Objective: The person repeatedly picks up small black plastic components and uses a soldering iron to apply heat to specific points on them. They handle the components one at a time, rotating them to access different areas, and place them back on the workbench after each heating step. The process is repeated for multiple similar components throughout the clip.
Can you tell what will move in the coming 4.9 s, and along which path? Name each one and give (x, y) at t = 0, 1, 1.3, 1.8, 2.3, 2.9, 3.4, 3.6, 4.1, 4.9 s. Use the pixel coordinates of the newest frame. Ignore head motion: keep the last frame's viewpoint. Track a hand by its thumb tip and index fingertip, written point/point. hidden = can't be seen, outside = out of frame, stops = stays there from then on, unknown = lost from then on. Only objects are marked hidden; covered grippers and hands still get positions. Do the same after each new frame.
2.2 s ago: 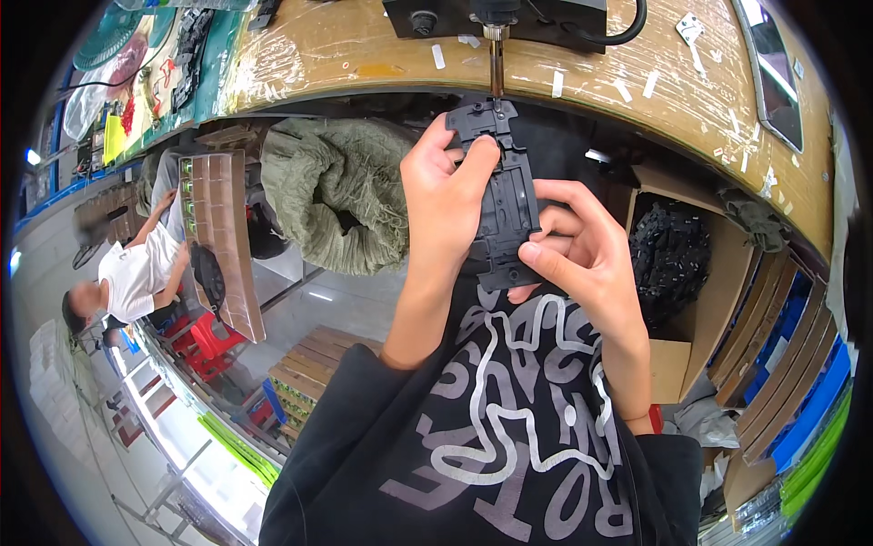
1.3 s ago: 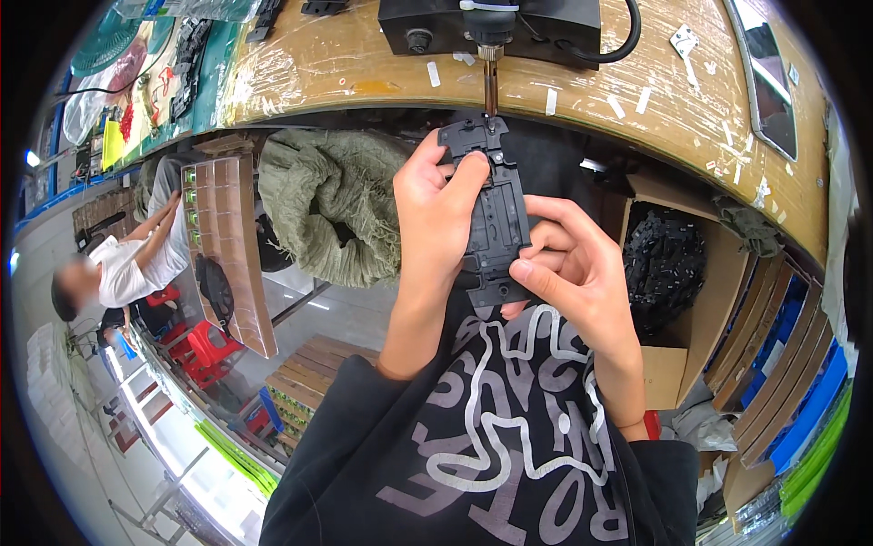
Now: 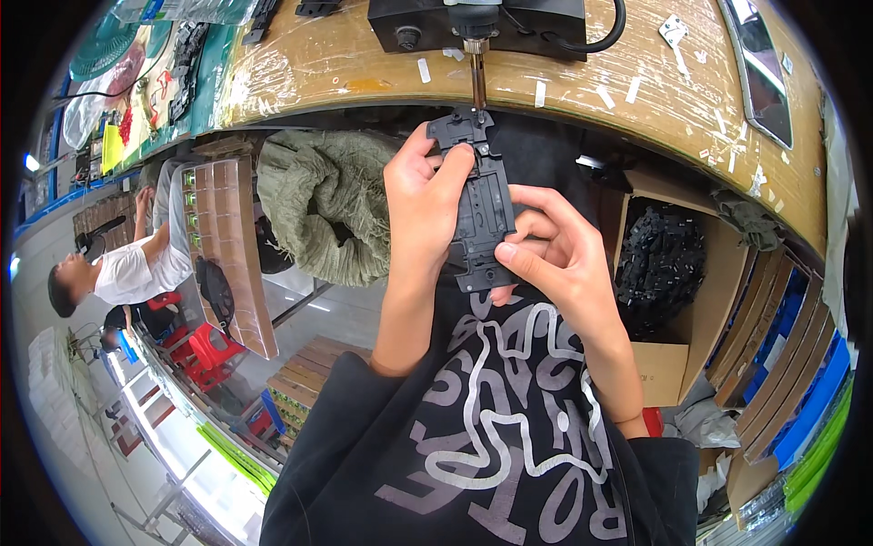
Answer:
black plastic chassis: (476, 201) (482, 205) (546, 210) hidden hidden hidden hidden hidden hidden hidden
black plastic chassis: (262, 18) (262, 18) (262, 18) (262, 18) outside (242, 37) (253, 133) (443, 199) (540, 268) (495, 267)
small metal clip: hidden hidden hidden hidden hidden hidden hidden hidden (605, 240) (554, 230)
left hand: (468, 146)/(469, 130) (473, 150)/(478, 133) (480, 161)/(449, 144) (270, 11)/(243, 13) (286, 7)/(261, 9) (277, 61)/(233, 54) (302, 131)/(294, 116) (429, 226)/(408, 204) (536, 292)/(525, 271) (512, 216)/(533, 242)
right hand: (503, 250)/(504, 203) (507, 257)/(511, 205) (563, 242)/(564, 213) (675, 263)/(683, 262) (798, 246)/(805, 233) unknown

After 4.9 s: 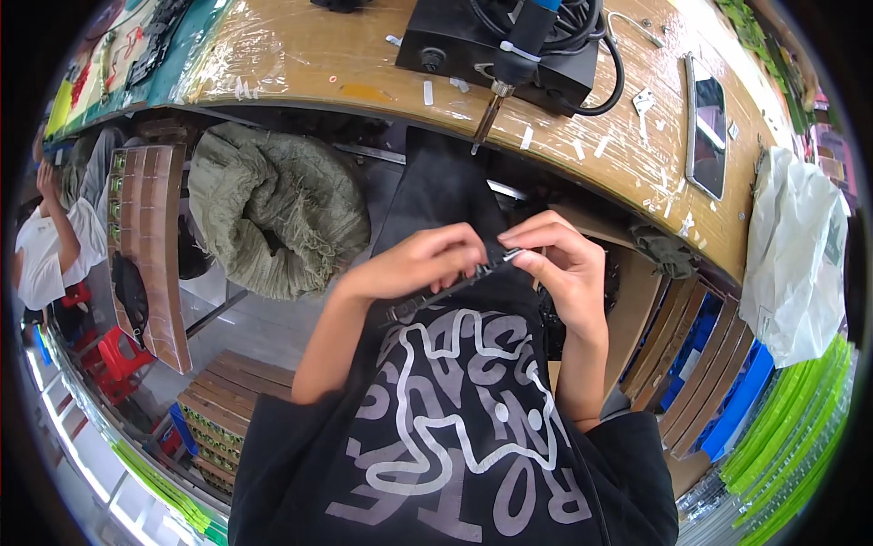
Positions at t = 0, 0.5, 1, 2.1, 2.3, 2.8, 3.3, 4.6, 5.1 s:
black plastic chassis: (450, 287) (442, 261) (454, 232) (458, 227) (457, 228) (455, 222) (456, 227) (456, 231) (474, 222)
small metal clip: (511, 255) (488, 223) hidden hidden hidden hidden hidden hidden hidden
left hand: (473, 240)/(482, 265) (460, 218)/(483, 210) (461, 185)/(459, 169) (467, 182)/(461, 168) (467, 180)/(462, 165) (466, 172)/(464, 154) (466, 177)/(463, 161) (466, 180)/(463, 167) (454, 189)/(431, 158)
right hand: (516, 257)/(510, 245) (493, 217)/(487, 193) (470, 253)/(470, 220) (476, 266)/(473, 215) (471, 264)/(471, 215) (472, 259)/(473, 207) unknown

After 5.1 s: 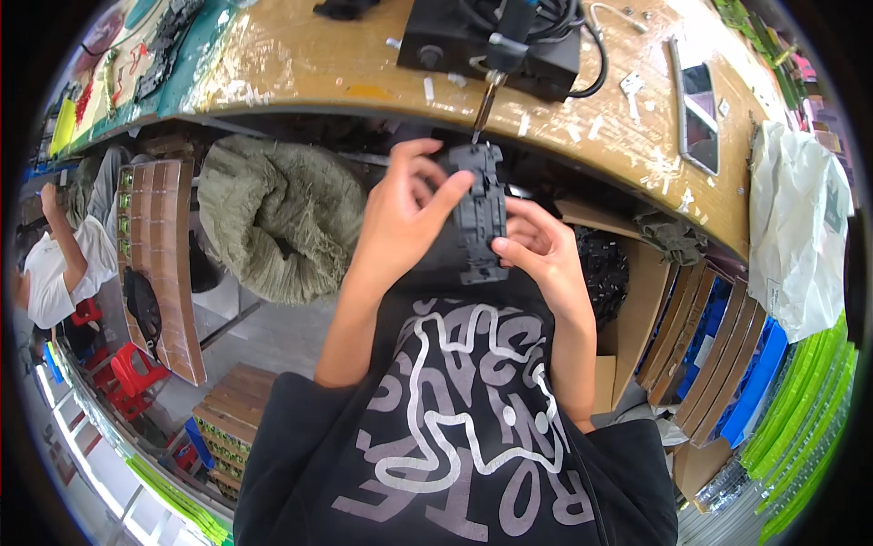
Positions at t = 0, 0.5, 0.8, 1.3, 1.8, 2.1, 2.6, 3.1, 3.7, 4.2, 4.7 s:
black plastic chassis: hidden outside outside outside (387, 149) (502, 231) (564, 243) (583, 266) (578, 276) (514, 314) (460, 236)
small metal clip: hidden hidden hidden hidden hidden (689, 203) (657, 273) (656, 272) (643, 258) (576, 286) hidden
left hand: (457, 180)/(433, 154) (354, 28)/outside outside outside (334, 103)/(316, 63) (496, 210)/(461, 148) (520, 251)/(490, 217) (539, 278)/(493, 246) (540, 304)/(506, 276) (528, 278)/(544, 307) (461, 196)/(455, 171)
right hand: (500, 245)/(500, 209) (599, 267)/(602, 268) (695, 254)/(694, 235) (737, 98)/(736, 98) (753, 106)/(752, 98) (683, 208)/(701, 194) (646, 279)/(670, 278) (652, 283)/(666, 277) (644, 263)/(657, 265) (567, 294)/(591, 283) (505, 249)/(494, 219)

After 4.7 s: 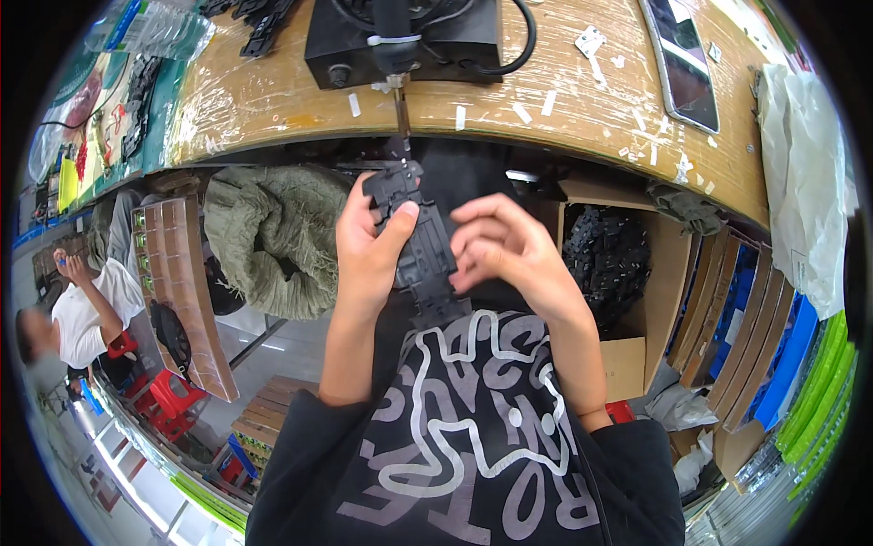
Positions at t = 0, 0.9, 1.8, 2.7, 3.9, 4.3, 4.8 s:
black plastic chassis: (420, 246) (422, 235) (421, 227) (415, 227) (422, 233) hidden hidden
black plastic chassis: (267, 27) (267, 27) (267, 27) (267, 27) (267, 27) (267, 27) (256, 1)
left hand: (417, 204)/(410, 178) (419, 187)/(411, 167) (415, 178)/(410, 162) (411, 174)/(407, 157) (420, 190)/(408, 171) (258, 93)/(234, 81) (222, 48)/(218, 41)
right hand: (468, 254)/(460, 221) (456, 285)/(455, 241) (452, 276)/(453, 234) (447, 269)/(450, 232) (455, 275)/(457, 237) (588, 232)/(593, 230) (729, 228)/(737, 219)

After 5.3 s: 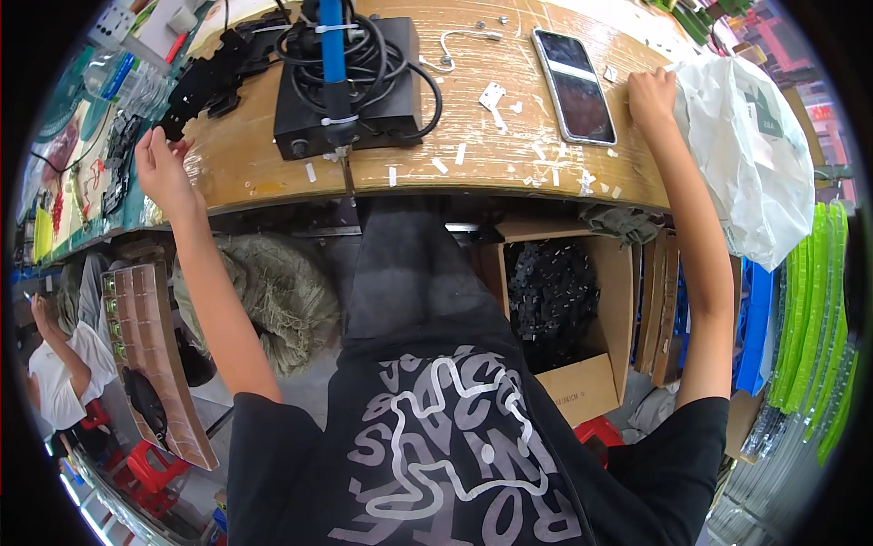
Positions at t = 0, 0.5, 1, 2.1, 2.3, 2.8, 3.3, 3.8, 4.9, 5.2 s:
black plastic chassis: (205, 85) (274, 303) (376, 356) (395, 359) (393, 360) (406, 353) (409, 359) (400, 346) (373, 274) (371, 273)
small metal clip: hidden hidden (468, 259) (441, 316) (442, 314) (461, 309) (465, 312) (459, 294) hidden hidden
left hand: (158, 134)/(161, 129) (248, 244)/(259, 223) (375, 311)/(427, 273) (427, 339)/(463, 280) (432, 337)/(467, 284) (452, 322)/(472, 309) (457, 328)/(483, 319) (420, 304)/(448, 296) (356, 226)/(356, 220) (356, 225)/(353, 219)
right hand: (641, 90)/(640, 90) (638, 85)/(639, 83) (466, 271)/(484, 253) (441, 329)/(455, 308) (441, 330)/(460, 308) (457, 321)/(479, 302) (462, 321)/(488, 303) (453, 303)/(463, 260) (409, 304)/(403, 278) (407, 302)/(402, 276)

